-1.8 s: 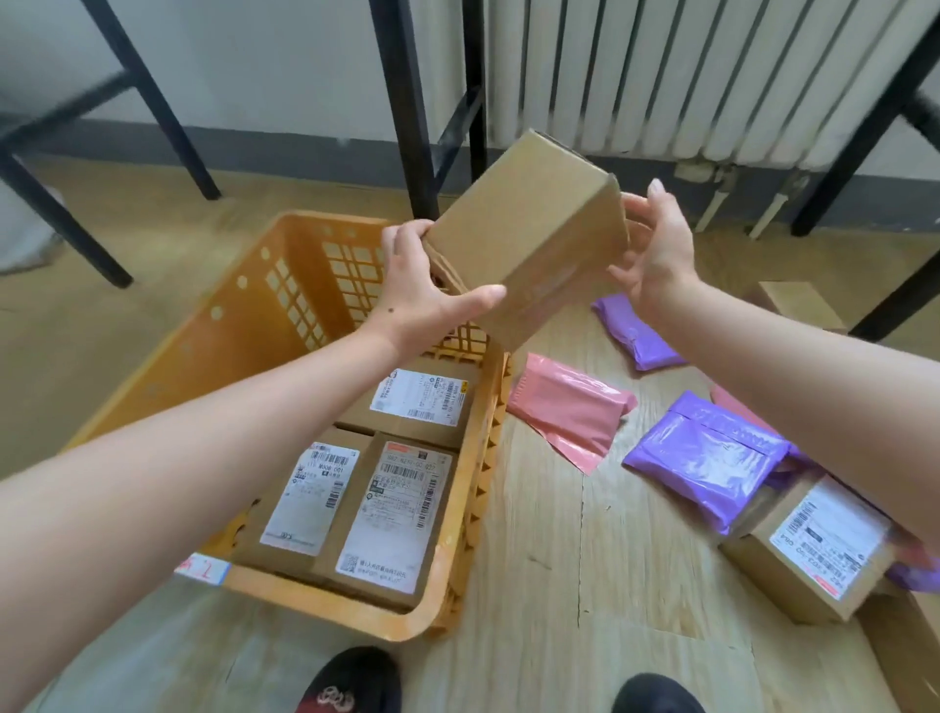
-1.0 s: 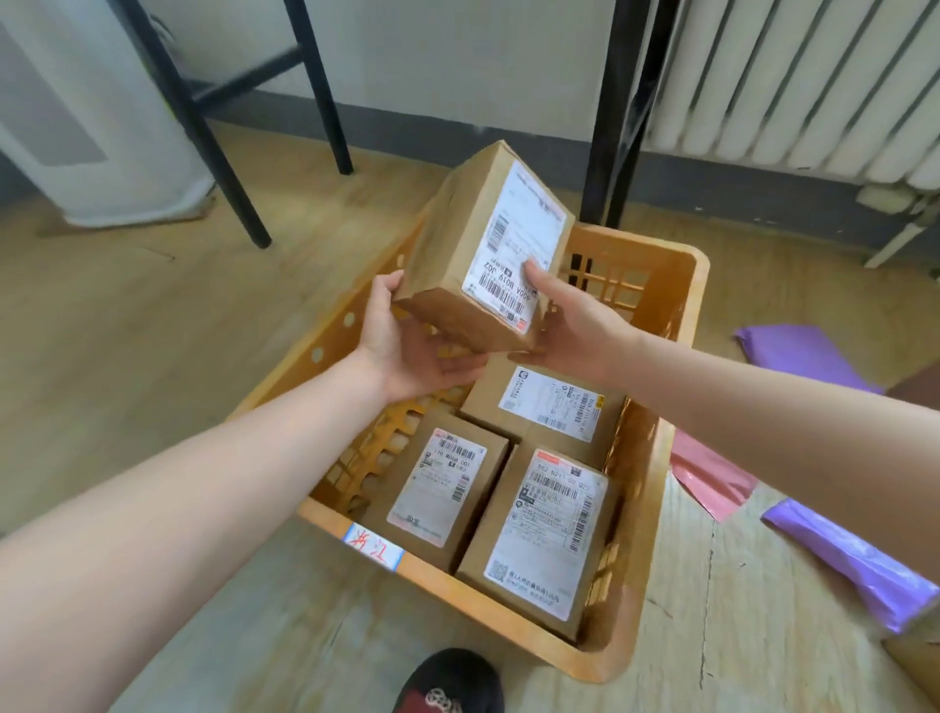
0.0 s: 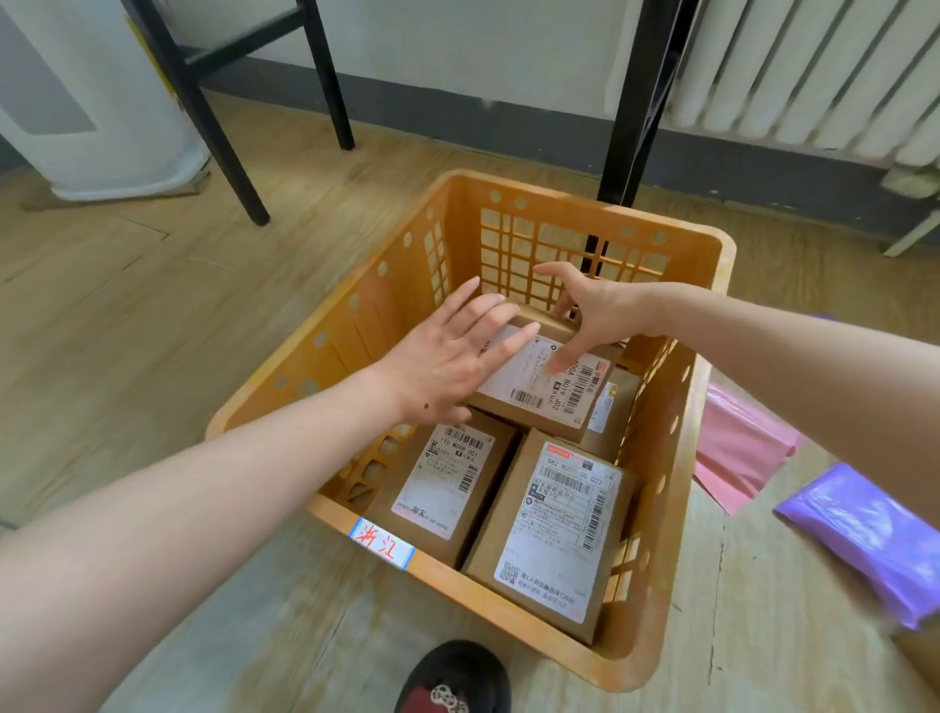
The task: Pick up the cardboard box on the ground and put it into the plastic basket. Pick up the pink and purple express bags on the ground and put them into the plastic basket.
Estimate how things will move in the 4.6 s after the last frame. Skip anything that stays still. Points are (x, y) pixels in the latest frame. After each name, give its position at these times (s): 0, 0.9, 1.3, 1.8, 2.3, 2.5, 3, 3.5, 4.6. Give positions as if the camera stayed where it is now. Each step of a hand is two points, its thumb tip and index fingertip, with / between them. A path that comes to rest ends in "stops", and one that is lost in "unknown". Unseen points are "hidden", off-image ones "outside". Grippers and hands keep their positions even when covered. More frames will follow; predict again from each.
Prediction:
small cardboard box with white label: (540, 372) (465, 303) (453, 349) (468, 354) (468, 354) (468, 354) (468, 354) (468, 354) hidden
cardboard box with red-marked label: outside outside outside outside outside outside outside outside (922, 239)
left hand: (463, 425)/(525, 319) (488, 351)/(422, 296) (463, 387)/(441, 356) (499, 314)/(493, 276) (818, 291)/(829, 212) (885, 370)/(922, 295) (895, 509)/outside (868, 510)/(922, 467) outside/(897, 113)
right hand: (548, 370)/(528, 269) (522, 357)/(541, 255) (515, 358)/(526, 256) (557, 322)/(547, 257) (784, 299)/(796, 233) (871, 368)/(894, 300) outside outside outside

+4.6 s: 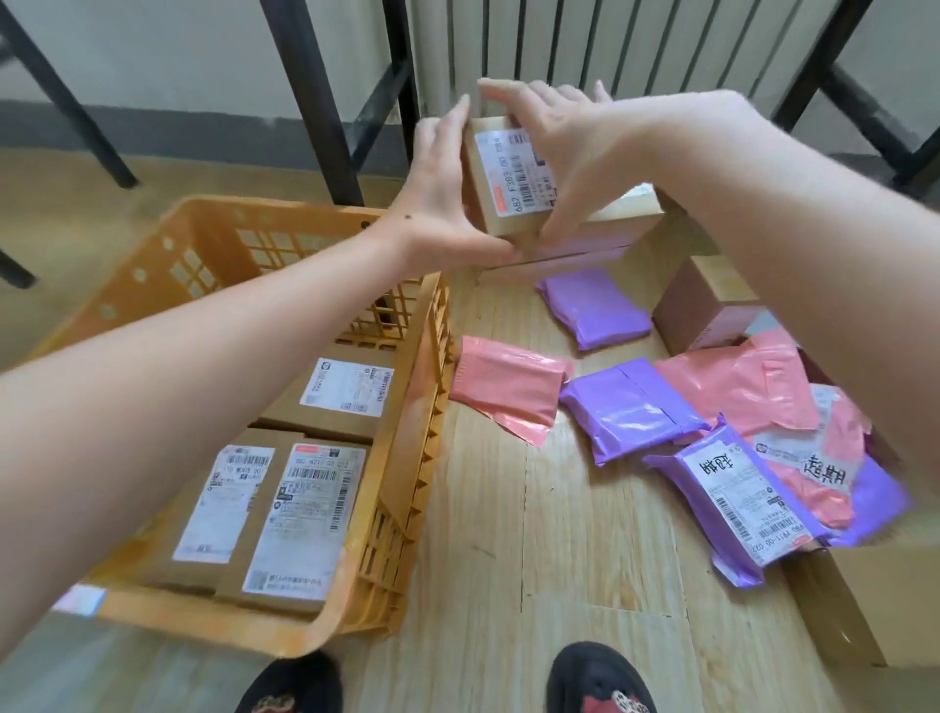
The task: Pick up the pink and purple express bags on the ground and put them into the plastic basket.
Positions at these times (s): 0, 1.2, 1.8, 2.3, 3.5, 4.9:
small cardboard box with white label: hidden (238, 385) (222, 379) (223, 373) (241, 374) (241, 374)
cardboard box with red-marked label: (555, 198) (316, 277) (312, 300) (299, 324) (201, 455) hidden
left hand: (525, 244)/(466, 103) (249, 369)/(244, 358) (291, 415)/(275, 399) (236, 380)/(235, 353) (234, 470)/(212, 377) (591, 341)/(587, 333)
right hand: (535, 252)/(479, 81) (348, 327)/(333, 218) (346, 346)/(317, 241) (337, 364)/(319, 261) (258, 379)/(186, 353) (610, 331)/(600, 304)

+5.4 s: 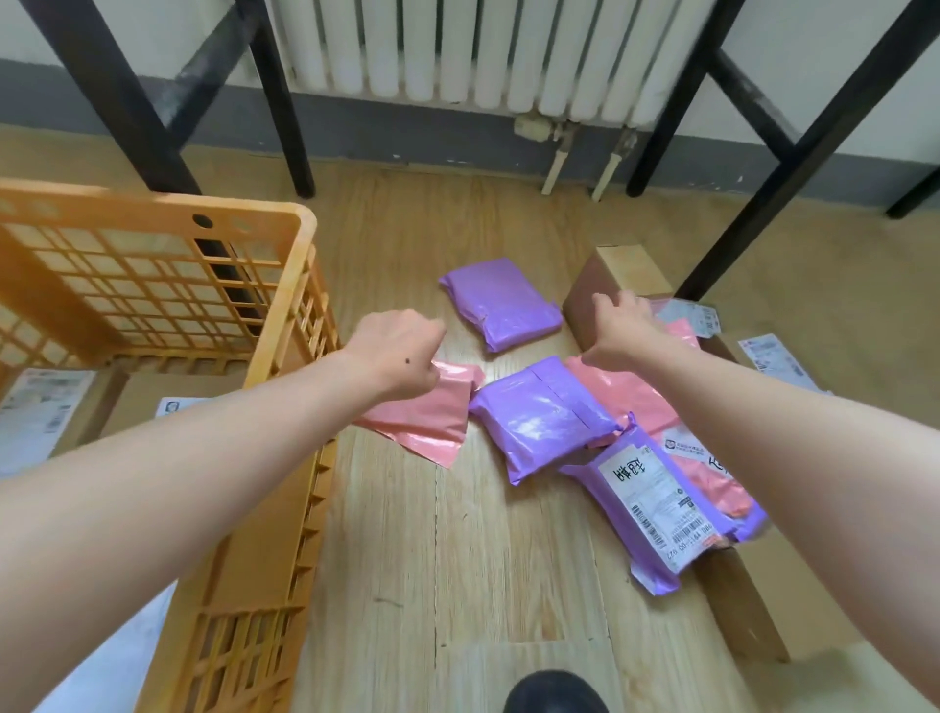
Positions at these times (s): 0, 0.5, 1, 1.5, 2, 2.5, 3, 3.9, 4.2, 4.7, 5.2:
small brown cardboard box: (614, 290) (614, 290) (607, 300) (498, 207) (285, 155) (65, 229) (204, 320) (234, 348) stops
left hand: (428, 354)/(428, 346) (434, 337)/(431, 329) (432, 336)/(430, 331) (413, 295)/(434, 242) (252, 198)/outside (34, 308)/outside (130, 429)/(131, 403) (114, 332)/(121, 343) (233, 266)/(217, 278) (638, 305)/(616, 312) (698, 459)/(698, 460)
right hand: (588, 355)/(601, 305) (600, 308)/(671, 275) (598, 307)/(640, 283) (493, 254)/(506, 183) (214, 202)/(136, 55) (75, 294)/outside (197, 353)/(167, 262) (178, 288)/(174, 296) (259, 277)/(265, 285) (635, 364)/(618, 355) (750, 610)/(776, 508)

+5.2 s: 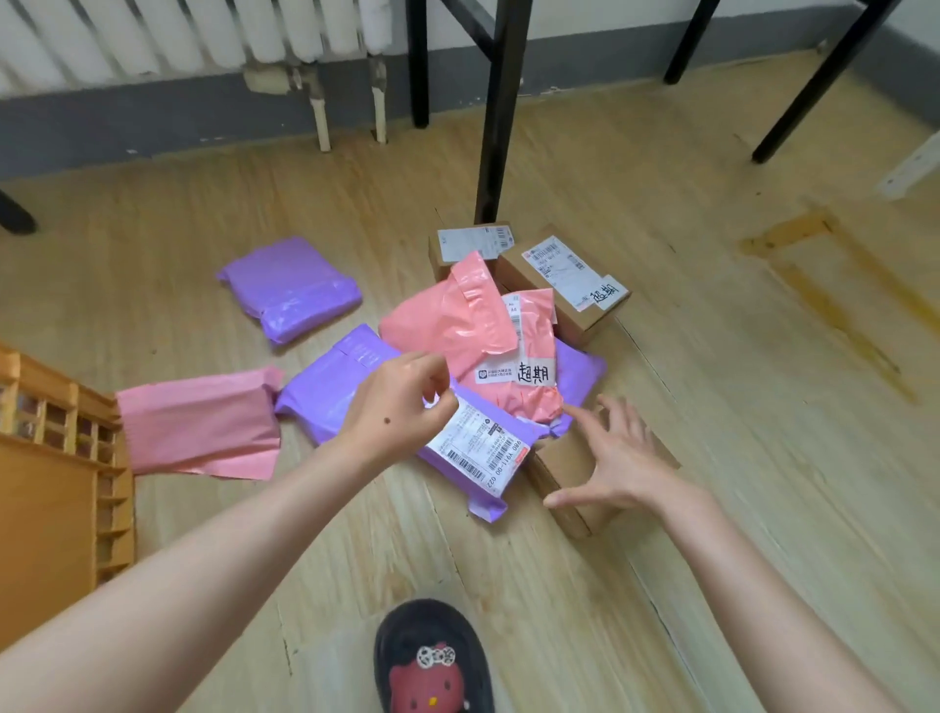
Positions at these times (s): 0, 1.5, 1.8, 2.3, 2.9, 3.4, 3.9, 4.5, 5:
oblong cardboard box with label: (595, 473) outside outside outside outside outside outside outside outside
left hand: (445, 395)/(435, 399) outside outside outside outside outside outside outside outside
right hand: (544, 505)/(565, 401) outside outside outside outside outside outside outside outside

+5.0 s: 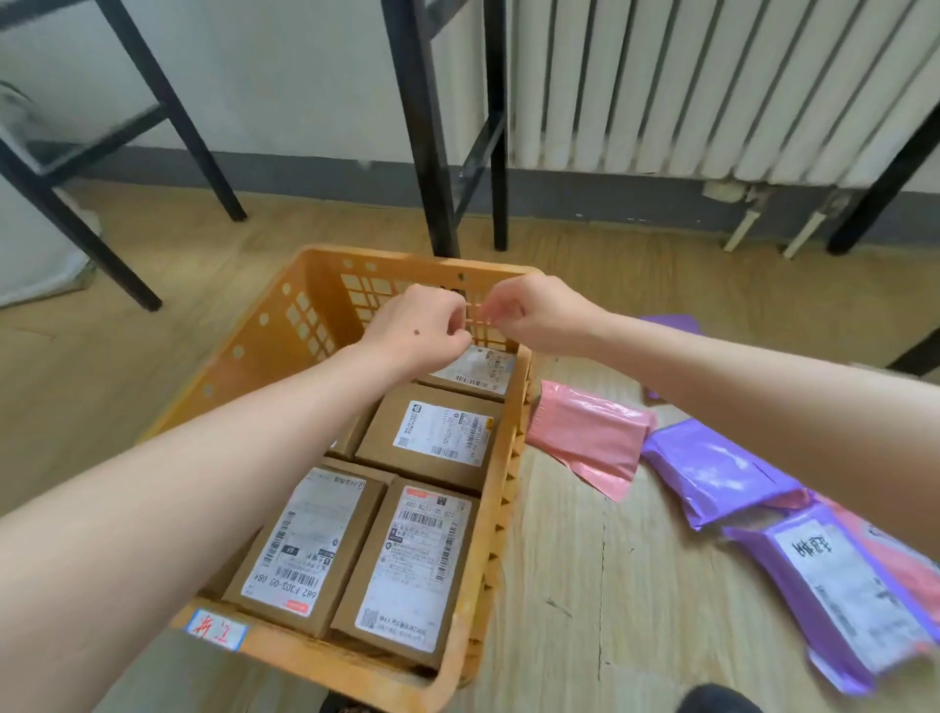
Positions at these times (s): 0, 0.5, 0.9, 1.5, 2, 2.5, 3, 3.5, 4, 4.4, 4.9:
oblong cardboard box with label: (228, 566) (228, 566) (228, 566) (228, 566) (228, 566) (228, 566) (228, 566) (228, 566) (228, 566) (228, 566) (232, 526)
slim cardboard box with label: hidden (927, 392) (927, 392) (882, 383) (868, 383) (776, 341) (722, 304) (451, 282) (350, 321) (354, 348) (383, 377)
left hand: (468, 327)/(460, 338) (705, 368)/(700, 372) (798, 471)/(795, 476) (747, 436)/(743, 441) (726, 426)/(728, 428) (766, 356)/(716, 333) (723, 313)/(671, 280) (383, 280)/(395, 212) (256, 324)/(275, 301) (299, 390)/(314, 388) (271, 467)/(274, 442)
right hand: (499, 320)/(475, 320) (752, 379)/(720, 371) (917, 472)/(892, 450) (849, 397)/(858, 367) (842, 405)/(836, 352) (757, 381)/(783, 300) (725, 368)/(708, 237) (493, 289)/(468, 218) (374, 328)/(358, 281) (375, 355)/(365, 320) (395, 377)/(369, 332)

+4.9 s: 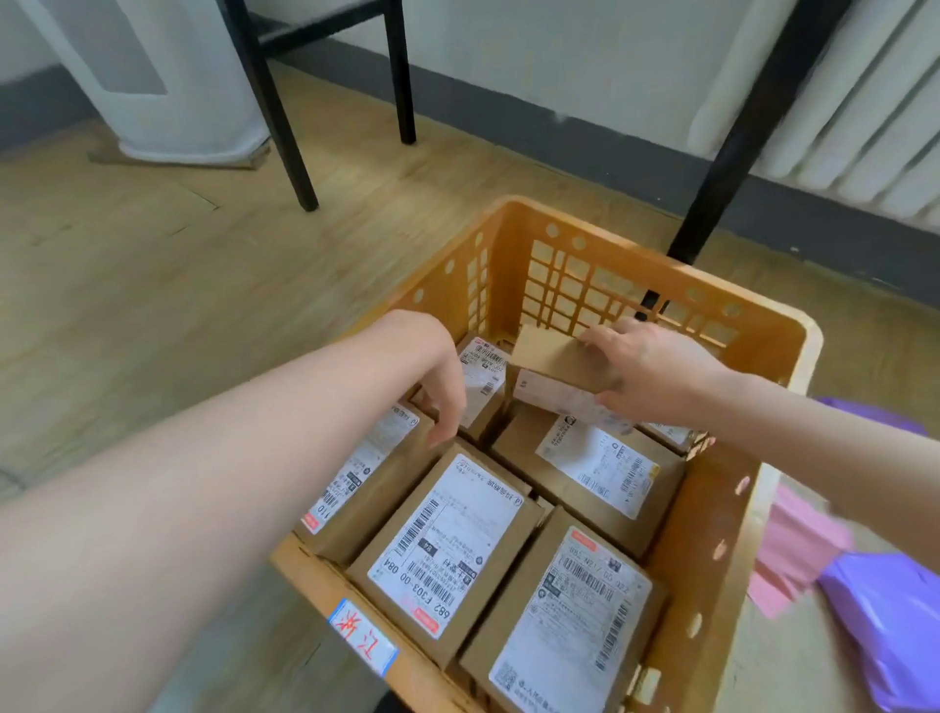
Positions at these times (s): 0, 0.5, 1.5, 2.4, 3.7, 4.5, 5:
small cardboard box with white label: (476, 382) (476, 382) (476, 382) (476, 382) (490, 390) (499, 379) (499, 379)
oblong cardboard box with label: (360, 478) (360, 475) (557, 311) (581, 332) (556, 319) (569, 339) (569, 339)
slim cardboard box with label: (570, 381) (619, 447) (619, 455) (619, 454) (621, 454) (621, 454) (559, 402)
left hand: (436, 445)/(431, 408) (443, 461)/(416, 411) (560, 354)/(624, 317) (555, 339)/(604, 302) (512, 404)/(473, 337) (561, 472)/(589, 385) (528, 404)/(526, 359)
right hand: (591, 389)/(575, 325) (633, 455)/(614, 385) (617, 463)/(605, 387) (619, 468)/(602, 396) (565, 360)/(560, 285) (650, 493)/(630, 413) (605, 425)/(592, 368)

